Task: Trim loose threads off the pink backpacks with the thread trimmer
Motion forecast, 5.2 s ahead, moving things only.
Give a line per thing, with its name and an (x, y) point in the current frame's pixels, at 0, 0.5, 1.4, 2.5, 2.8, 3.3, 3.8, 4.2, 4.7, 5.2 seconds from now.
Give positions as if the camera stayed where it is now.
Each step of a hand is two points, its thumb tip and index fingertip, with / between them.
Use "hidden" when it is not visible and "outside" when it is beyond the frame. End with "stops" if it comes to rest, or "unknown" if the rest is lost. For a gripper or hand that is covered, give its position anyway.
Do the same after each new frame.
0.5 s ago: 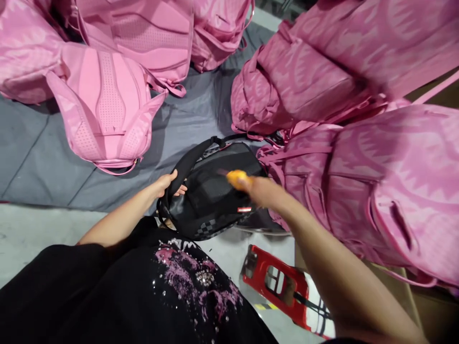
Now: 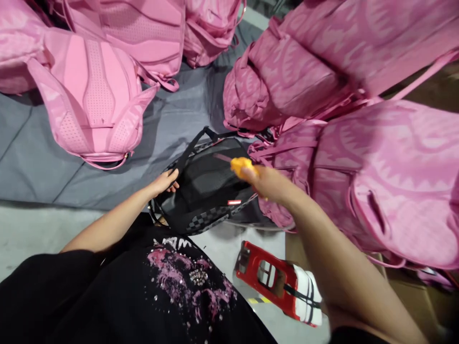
black checkered shark backpack: (208, 186) (211, 185) (221, 178) (225, 178) (227, 178) (229, 176) (231, 176) (229, 177) (234, 177) (234, 173)
yellow air blow gun: (242, 167) (307, 209) (265, 235) (206, 241) (210, 236) (214, 245) (211, 244) (211, 245) (213, 241) (186, 247)
left hand: (180, 169)/(181, 172) (210, 202)/(210, 177) (204, 183)/(208, 192) unknown
right hand: (235, 177)/(240, 192) (299, 204)/(305, 227) (278, 227)/(277, 246) (203, 243)/(203, 249) (206, 240)/(205, 244) (213, 246)/(208, 249) (210, 247)/(205, 250) (209, 246)/(204, 250) (211, 245)/(205, 249) (182, 248)/(178, 253)

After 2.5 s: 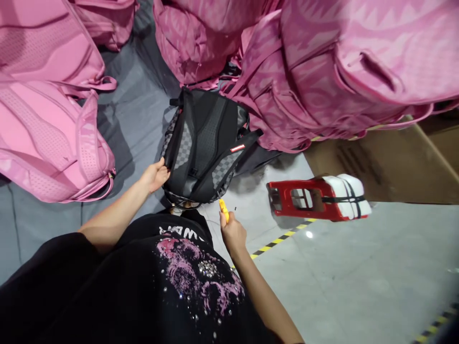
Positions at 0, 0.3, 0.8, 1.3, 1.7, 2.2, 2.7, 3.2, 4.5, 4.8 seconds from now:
black checkered shark backpack: (207, 145) (208, 144) (208, 141) (207, 139) (207, 142) (211, 139) (212, 135) stops
yellow air blow gun: (224, 209) (224, 203) (231, 208) (229, 210) (229, 210) (229, 206) (208, 225) (208, 219) (225, 230) (215, 227)
right hand: (221, 213)/(225, 218) (222, 209)/(225, 212) (230, 211)/(229, 215) (228, 213)/(227, 218) (227, 212)/(226, 218) (228, 211)/(227, 216) (204, 228)/(205, 234) (205, 221)/(204, 227) (223, 233)/(214, 235) (212, 230)/(207, 233)

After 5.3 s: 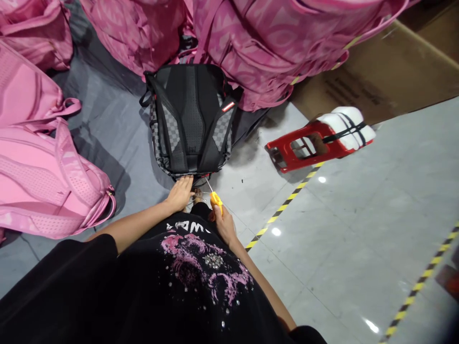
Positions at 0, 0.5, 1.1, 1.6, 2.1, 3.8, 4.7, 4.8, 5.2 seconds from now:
black checkered shark backpack: (191, 120) (186, 120) (186, 127) (186, 127) (169, 132) (154, 154) (156, 150) (156, 148) (156, 141)
yellow air blow gun: (216, 202) (214, 202) (217, 206) (221, 208) (235, 192) (205, 147) (213, 169) (200, 168) (198, 175)
left hand: (194, 194)/(194, 181) (195, 179)/(193, 175) (194, 196)/(197, 187) (187, 172)/(193, 159) (199, 196)/(196, 193) (143, 128)/(146, 140) (144, 125)/(148, 134) (150, 126)/(153, 136) (161, 125)/(160, 129)
right hand: (215, 205)/(211, 212) (214, 204)/(210, 212) (214, 209)/(218, 214) (221, 212)/(219, 217) (236, 199)/(231, 209) (205, 152)/(215, 149) (213, 162)/(211, 175) (205, 162)/(198, 174) (200, 166)/(195, 180)

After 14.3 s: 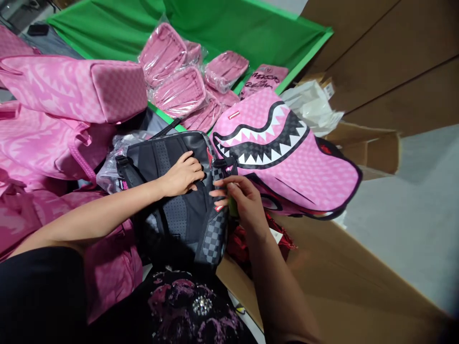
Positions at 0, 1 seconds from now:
green thread trimmer: (232, 204) (218, 184)
right hand: (227, 182)/(224, 178) (203, 184)/(205, 192)

